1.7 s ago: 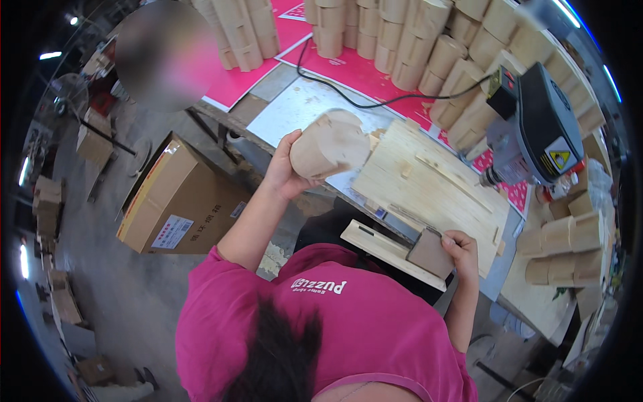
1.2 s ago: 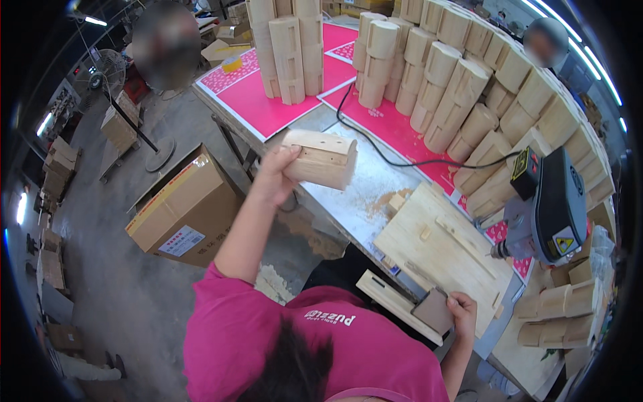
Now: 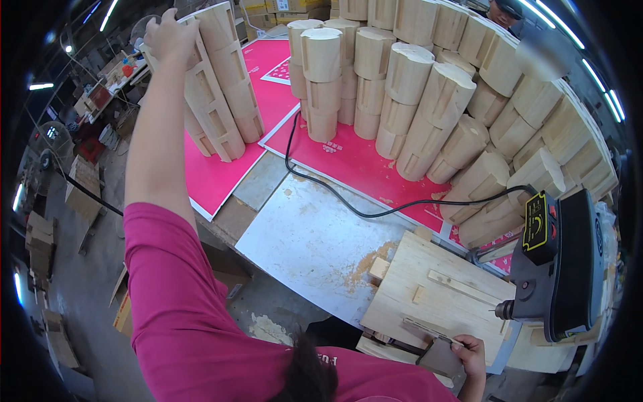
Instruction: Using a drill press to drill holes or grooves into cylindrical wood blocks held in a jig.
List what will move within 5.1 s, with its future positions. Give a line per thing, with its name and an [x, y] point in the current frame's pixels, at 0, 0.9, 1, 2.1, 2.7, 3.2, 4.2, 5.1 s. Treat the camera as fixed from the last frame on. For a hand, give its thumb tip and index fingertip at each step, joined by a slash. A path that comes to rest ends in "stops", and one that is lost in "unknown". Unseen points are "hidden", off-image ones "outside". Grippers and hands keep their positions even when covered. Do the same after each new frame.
cylindrical wood block: [321, 55] [365, 120] [395, 203] [446, 343] [459, 325] [461, 300] [459, 302] [446, 298]
wood and metal drilling jig: [420, 354] [415, 354] [408, 367] [456, 337] [467, 326] [472, 309] [472, 312] [452, 297]
drill press feed lever with red knob: hidden [595, 242] [595, 242] [595, 242] hidden hidden [593, 250] [516, 308]
left hand: [203, 26]/[185, 17] [366, 134]/[333, 96] [383, 225]/[369, 163] [420, 343]/[448, 318] [425, 332]/[434, 312] [426, 311]/[437, 290] [425, 312]/[431, 293] [419, 306]/[428, 294]
right hand: [452, 348]/[453, 344] [445, 352]/[446, 346] [445, 365]/[447, 357] [476, 337]/[482, 326] [486, 326]/[496, 323] [490, 314]/[498, 313] [596, 255]/[586, 258] [502, 325]/[510, 323]

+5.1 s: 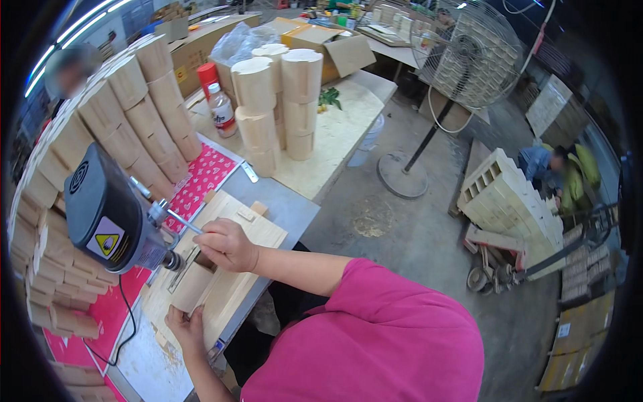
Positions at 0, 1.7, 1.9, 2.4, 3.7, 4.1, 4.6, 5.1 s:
cylindrical wood block: [191, 287] [199, 275] [199, 270] [195, 269] [201, 372] [204, 358] [207, 342] [221, 316]
wood and metal drilling jig: [203, 273] [214, 259] [215, 249] [213, 244] [252, 320] [248, 307] [253, 295] [246, 296]
drill press feed lever with red knob: [193, 227] [188, 227] [139, 170] [128, 166] stops
left hand: [203, 308]/[191, 300] [211, 294]/[198, 290] [206, 294]/[198, 294] [203, 289]/[193, 293] [174, 386]/[174, 378] [179, 366]/[193, 366] [180, 349]/[194, 354] [212, 329]/[213, 324]
right hand: [204, 248]/[199, 241] [200, 249]/[204, 245] [129, 167]/[146, 170] [189, 213]/[188, 199] [281, 284]/[266, 271] [270, 263]/[260, 255] [278, 256]/[269, 246] [260, 267]/[253, 259]

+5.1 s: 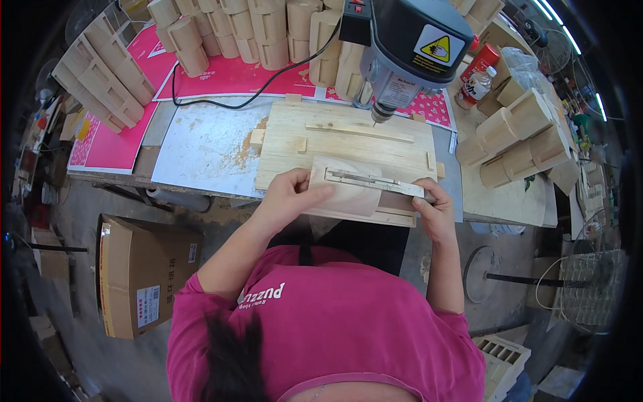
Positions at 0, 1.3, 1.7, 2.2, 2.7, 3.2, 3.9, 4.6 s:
cylindrical wood block: [345, 187] [354, 140] [353, 140] [352, 140] [361, 140] [374, 142] stops
wood and metal drilling jig: [380, 201] [380, 151] [380, 151] [381, 151] [386, 152] [398, 154] stops
drill press feed lever with red knob: [473, 44] hidden [478, 52] [433, 125] [475, 51] [464, 100] [444, 122] hidden
left hand: [329, 185]/[325, 182] [325, 166]/[326, 141] [326, 166]/[325, 142] [324, 167]/[327, 140] [333, 167]/[333, 142] [346, 168]/[345, 143] [346, 167]/[344, 145] [350, 169]/[340, 153]
right hand: [411, 199]/[412, 189] [445, 108]/[456, 88] [473, 37]/[473, 44] [429, 145]/[425, 135] [475, 50]/[473, 57] [473, 93]/[468, 104] [446, 132]/[442, 129] [413, 155]/[416, 142]

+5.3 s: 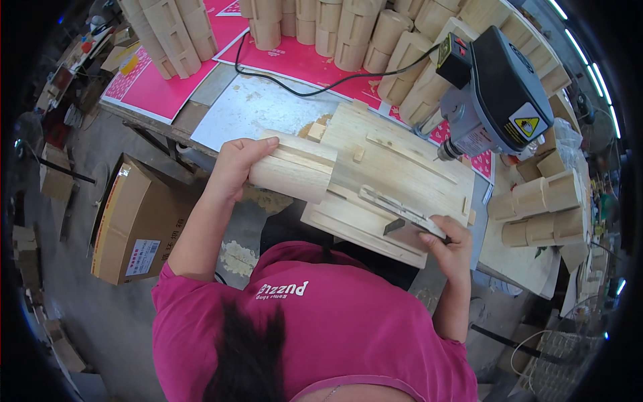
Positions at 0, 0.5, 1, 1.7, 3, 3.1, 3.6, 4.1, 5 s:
cylindrical wood block: [293, 168] [337, 187] [401, 204] [406, 165] [404, 166] [403, 165] [421, 172] stops
wood and metal drilling jig: [377, 225] [389, 223] [417, 225] [426, 182] [424, 183] [423, 183] [439, 190] stops
drill press feed lever with red knob: hidden [543, 129] [543, 129] hidden [483, 176] [482, 175] [553, 121] [504, 169] [554, 128]
left hand: [271, 138]/[270, 155] [320, 156]/[310, 175] [382, 204]/[377, 192] [376, 183]/[382, 157] [375, 182]/[379, 158] [375, 183]/[379, 159] [388, 185]/[394, 166] [391, 188]/[394, 172] [394, 188]/[397, 170]
right hand: [419, 236]/[424, 223] [428, 236]/[436, 221] [437, 230]/[443, 218] [444, 184]/[453, 171] [475, 193]/[476, 181] [470, 190]/[472, 179] [539, 94]/[533, 104] [511, 179]/[503, 183] [539, 99]/[534, 96]

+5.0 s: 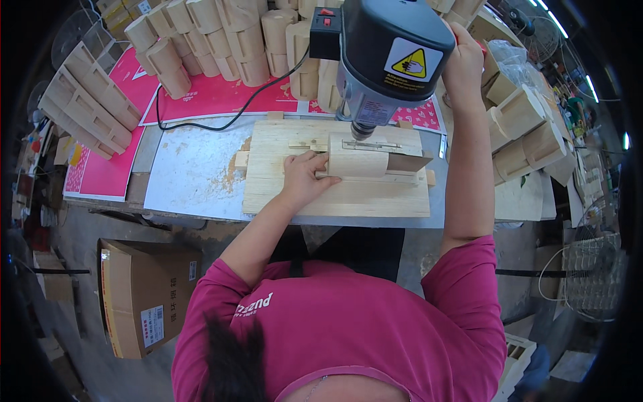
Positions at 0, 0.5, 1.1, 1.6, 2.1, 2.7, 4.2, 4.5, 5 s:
cylindrical wood block: [359, 158] [349, 174] [186, 194] [171, 192] [179, 188] [159, 194] [102, 180] [100, 168] [94, 166]
wood and metal drilling jig: [384, 166] [377, 185] [353, 227] [353, 229] [361, 231] [364, 215] [374, 223] [377, 228] [375, 229]
left hand: [335, 183]/[332, 165] [327, 195]/[322, 178] [158, 190]/[173, 187] [146, 193]/[163, 189] [159, 193]/[176, 180] [176, 196]/[158, 191] [113, 180]/[99, 185] [110, 168]/[98, 174] [109, 152]/[92, 168]
right hand: [444, 27]/[440, 27] [401, 182]/[403, 166] [383, 204]/[382, 200] [386, 210]/[385, 204] [408, 216]/[406, 204] [399, 205]/[396, 194] [400, 205]/[398, 196] stops

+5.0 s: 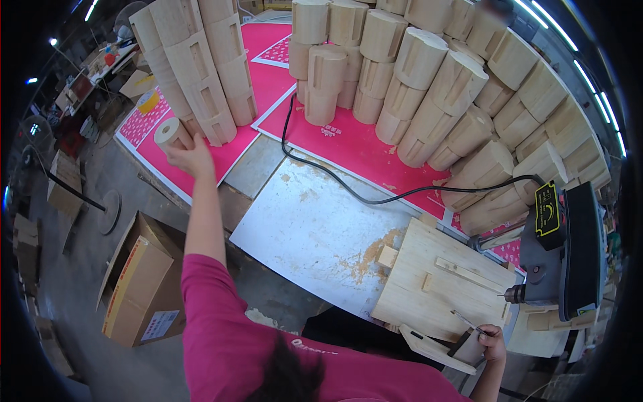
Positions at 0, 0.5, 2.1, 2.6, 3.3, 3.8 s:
cylindrical wood block: [327, 69] [325, 65] [444, 318] [464, 311] [464, 286] [458, 284]
wood and metal drilling jig: [450, 346] [445, 348] [460, 323] [471, 321] [477, 296] [472, 296]
left hand: [200, 133]/[170, 138] [343, 79]/[301, 62] [431, 325]/[463, 289] [434, 327]/[450, 297] [429, 300]/[441, 278] [427, 297]/[437, 275]
right hand: [479, 339]/[479, 330] [474, 342]/[474, 332] [479, 331]/[488, 317] [483, 321]/[499, 314] [492, 300]/[507, 295] [598, 234]/[592, 224]

